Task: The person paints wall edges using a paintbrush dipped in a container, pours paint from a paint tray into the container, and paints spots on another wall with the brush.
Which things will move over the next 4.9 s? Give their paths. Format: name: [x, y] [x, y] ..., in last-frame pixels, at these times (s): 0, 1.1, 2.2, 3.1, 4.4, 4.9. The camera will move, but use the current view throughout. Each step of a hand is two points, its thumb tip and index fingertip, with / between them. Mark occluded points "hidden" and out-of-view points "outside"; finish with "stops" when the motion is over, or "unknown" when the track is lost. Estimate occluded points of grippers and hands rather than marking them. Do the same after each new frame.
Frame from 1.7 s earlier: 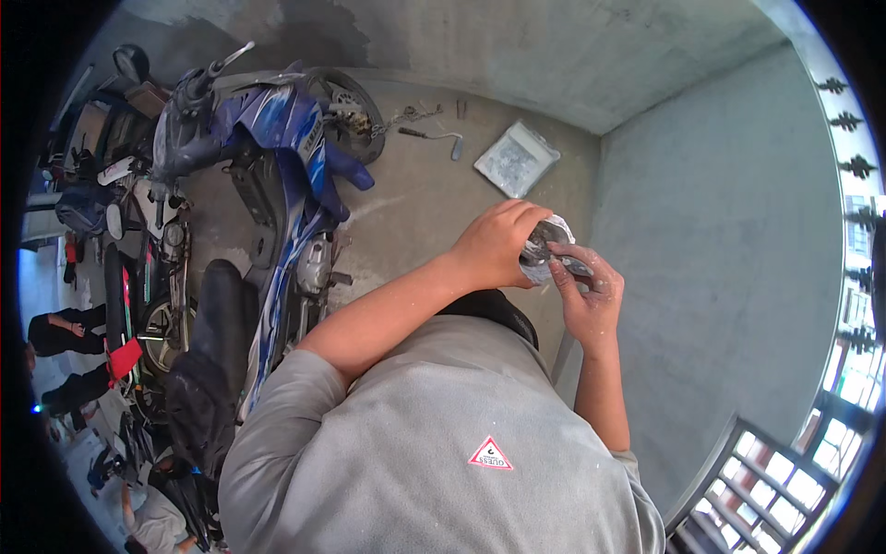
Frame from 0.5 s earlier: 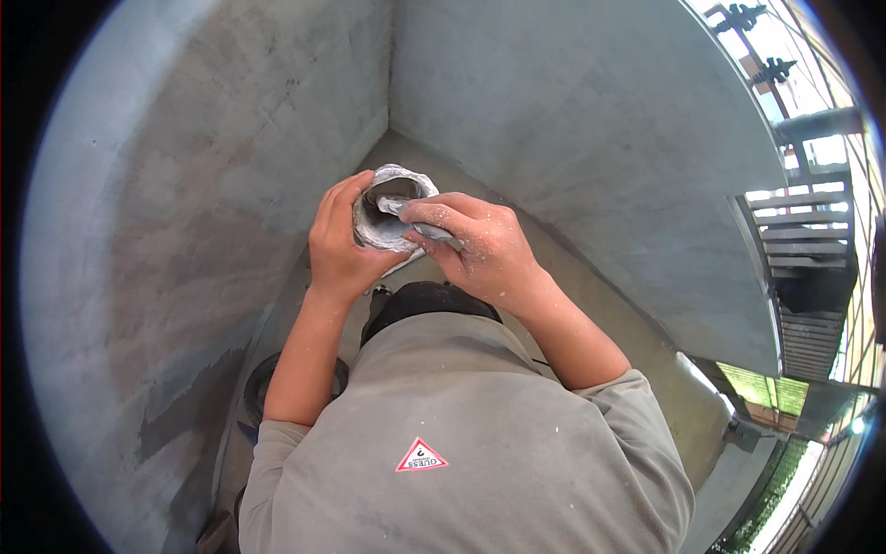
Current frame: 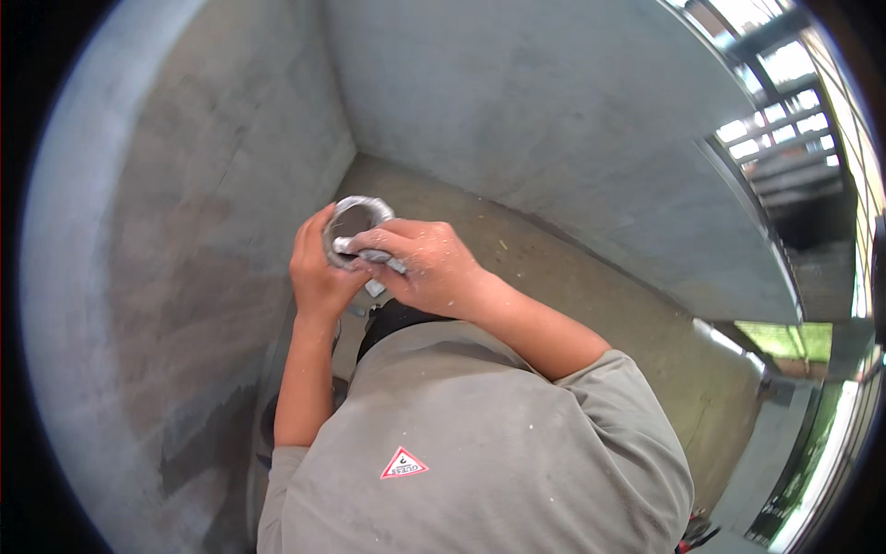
paint-stained plastic cup: [357, 231] [502, 236] [435, 181] [552, 193] [528, 153] [517, 142]
paintbrush with gray handle: [363, 251] [562, 249] [530, 197] [609, 199] [705, 161] [713, 155]
left hand: [374, 254]/[333, 205] [508, 263]/[497, 211] [442, 207]/[429, 156] [546, 218]/[553, 168] [523, 173]/[526, 130] [511, 161]/[516, 121]
right hand: [367, 267]/[357, 246] [562, 257]/[563, 243] [551, 204]/[545, 199] [609, 204]/[608, 193] [728, 174]/[727, 174] [717, 159]/[722, 160]

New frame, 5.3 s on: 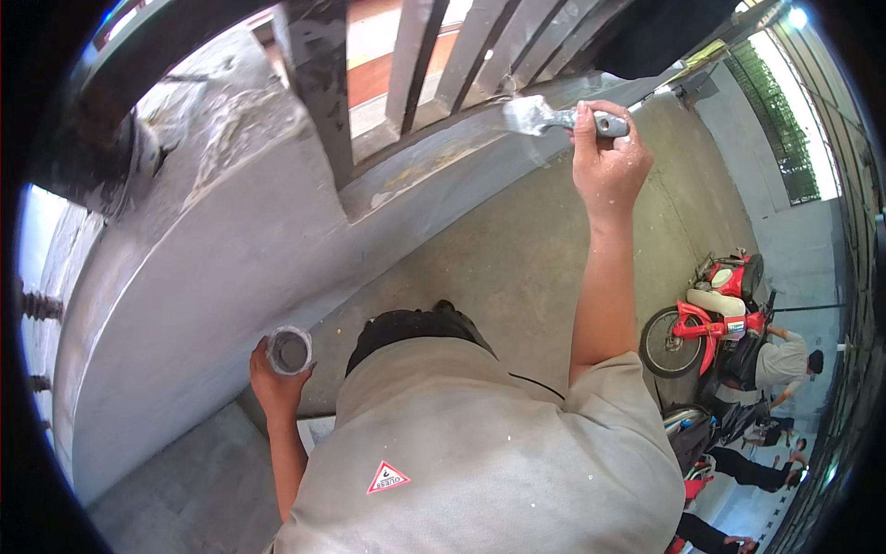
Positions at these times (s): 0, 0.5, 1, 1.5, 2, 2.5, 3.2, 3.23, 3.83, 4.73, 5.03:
paint-stained plastic cup: [289, 350] [317, 347] [333, 337] [326, 341] [318, 348] [330, 385] [402, 428] [407, 426] [471, 461] outside outside
paintbrush with gray handle: [559, 119] [545, 103] [532, 91] [537, 83] [597, 111] [517, 196] [434, 457] [437, 457] [501, 470] outside outside
left hand: [307, 367]/[264, 338] [337, 361]/[291, 341] [357, 347]/[304, 338] [353, 349]/[299, 343] [344, 356]/[290, 348] [360, 397]/[299, 388] [422, 420]/[370, 442] [428, 420]/[378, 443] [485, 443]/[453, 483] outside outside
right hand: [580, 105]/[584, 108] [571, 79]/[570, 84] [532, 102]/[538, 88] [542, 87]/[543, 82] [628, 115]/[624, 113] [580, 185]/[567, 182] [445, 446]/[434, 449] [450, 447]/[441, 452] [504, 462]/[498, 470] outside outside

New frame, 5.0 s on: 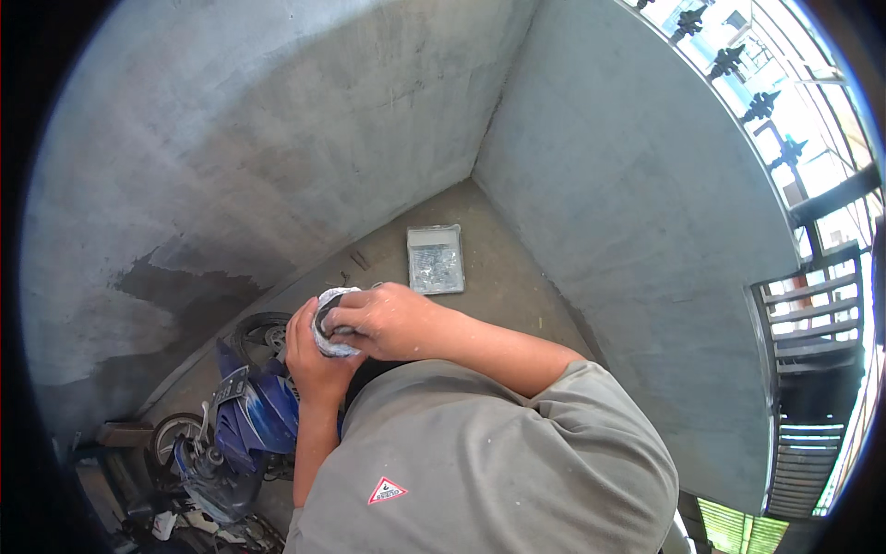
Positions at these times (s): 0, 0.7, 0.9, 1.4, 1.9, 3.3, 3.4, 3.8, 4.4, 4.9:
paint-stained plastic cup: [335, 321] [372, 224] [389, 195] [377, 153] [386, 145] [365, 204] [364, 205] [360, 203] [358, 212] [362, 200]
paintbrush with gray handle: [341, 325] [403, 186] [407, 169] [380, 111] [383, 138] [486, 158] [484, 156] [505, 131] [482, 162] [507, 116]
left hand: [360, 340]/[315, 300] [387, 243]/[351, 203] [394, 217]/[371, 171] [389, 177]/[365, 128] [397, 168]/[375, 121] [379, 215]/[348, 195] [379, 217]/[347, 197] [375, 214]/[343, 194] [373, 223]/[341, 204] [377, 212]/[344, 192]
right hand: [343, 341]/[334, 325] [412, 183]/[410, 178] [419, 172]/[417, 165] [386, 116]/[385, 106] [398, 153]/[387, 139] [480, 165]/[482, 165] [480, 162]/[481, 161] [502, 140]/[506, 140] [477, 168]/[477, 173] [503, 128]/[494, 129]

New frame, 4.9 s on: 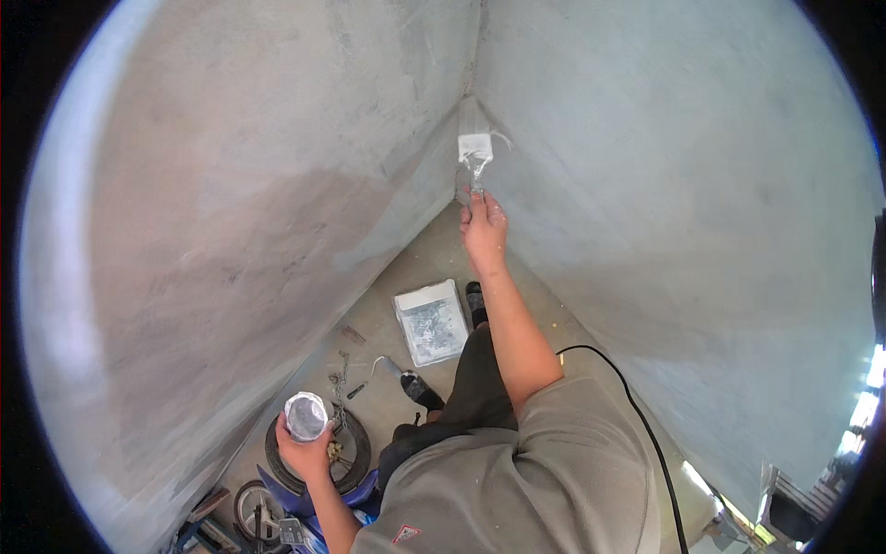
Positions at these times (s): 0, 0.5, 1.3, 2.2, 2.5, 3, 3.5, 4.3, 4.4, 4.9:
paint-stained plastic cup: [306, 415] [300, 418] [294, 421] [299, 410] stops
paintbrush with gray handle: [476, 162] [465, 174] [462, 153] [476, 99] outside [472, 119] [491, 12] outside outside outside
left hand: [328, 426]/[283, 414] [322, 426]/[276, 415] [315, 427]/[268, 417] [320, 416]/[275, 413] [319, 410]/[273, 410] [318, 412]/[274, 412] stops
right hand: [472, 196]/[458, 195] [461, 189]/[453, 191] [459, 168]/[457, 172] [472, 118]/[462, 125] [502, 40]/[478, 45] [461, 137]/[456, 148] [480, 45]/[473, 55] [491, 28]/[503, 10] [486, 31]/[498, 15] [482, 40]/[496, 26]

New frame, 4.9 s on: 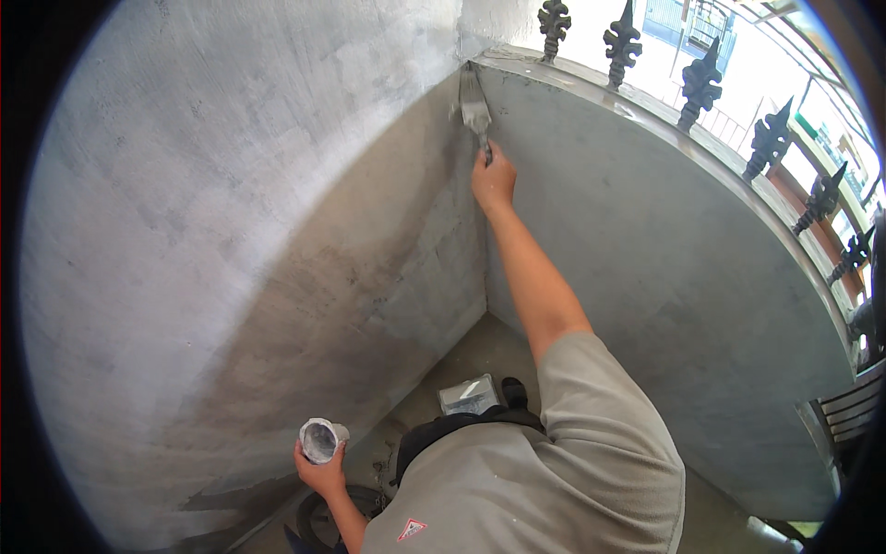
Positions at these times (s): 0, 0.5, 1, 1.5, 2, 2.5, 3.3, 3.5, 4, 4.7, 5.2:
paint-stained plastic cup: [321, 440] [319, 442] [371, 390] [382, 403] [378, 404] [366, 409] [355, 416] [354, 416] [354, 420] [357, 430] [357, 429]
paintbrush with gray handle: [479, 122] [474, 140] [430, 324] [389, 419] [397, 410] [495, 171] [481, 110] [491, 151] [484, 179] [474, 233] [495, 193]
left hand: [339, 446]/[299, 440] [338, 447]/[297, 441] [389, 408]/[340, 386] [407, 415]/[353, 395] [403, 416]/[350, 397] [388, 421]/[343, 404] [377, 428]/[332, 412] [377, 428]/[331, 412] [377, 431]/[331, 414] [379, 442]/[334, 421] [378, 442]/[335, 420]
right hand: [481, 150]/[490, 142] [477, 166]/[480, 162] [474, 331]/[466, 322] [421, 430]/[402, 425] [419, 407]/[414, 391] [530, 184]/[530, 187] [487, 142]/[491, 134] [491, 175]/[495, 163] [487, 208]/[483, 195] [478, 245]/[476, 243] [508, 219]/[510, 211]

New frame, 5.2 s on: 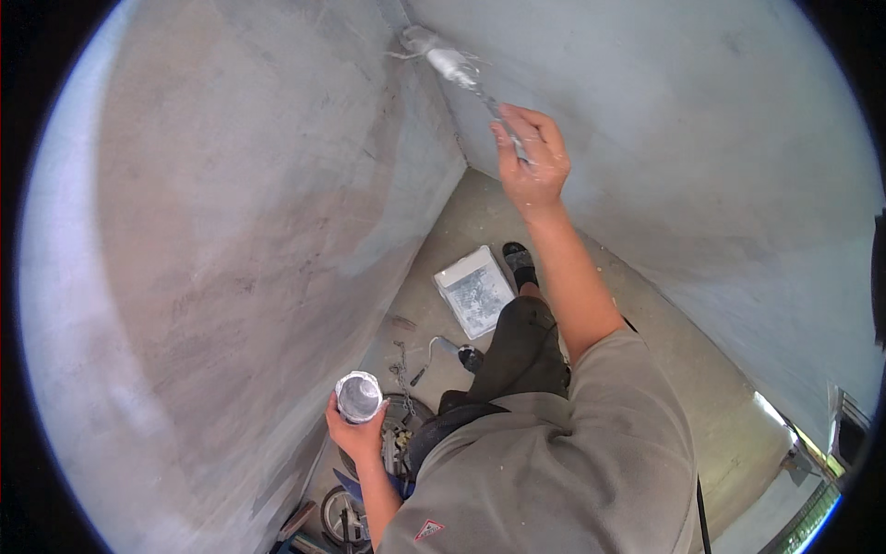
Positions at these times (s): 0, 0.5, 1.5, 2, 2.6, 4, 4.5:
paint-stained plastic cup: [359, 396] [366, 406] [390, 396] [410, 342] [401, 312] [407, 303] [408, 303]
paintbrush with gray handle: [472, 86] [471, 169] [525, 260] [479, 290] [455, 276] [458, 272] [463, 273]
left hand: [383, 404]/[333, 394] [389, 413]/[342, 405] [408, 408]/[368, 386] [426, 351]/[393, 339] [417, 316]/[385, 314] [422, 307]/[392, 302] unknown
right hand: [496, 125]/[498, 111] [470, 181]/[473, 186] [538, 267]/[542, 260] [493, 279]/[494, 278] [462, 277]/[462, 271] [460, 268]/[466, 264] [465, 272]/[472, 268]

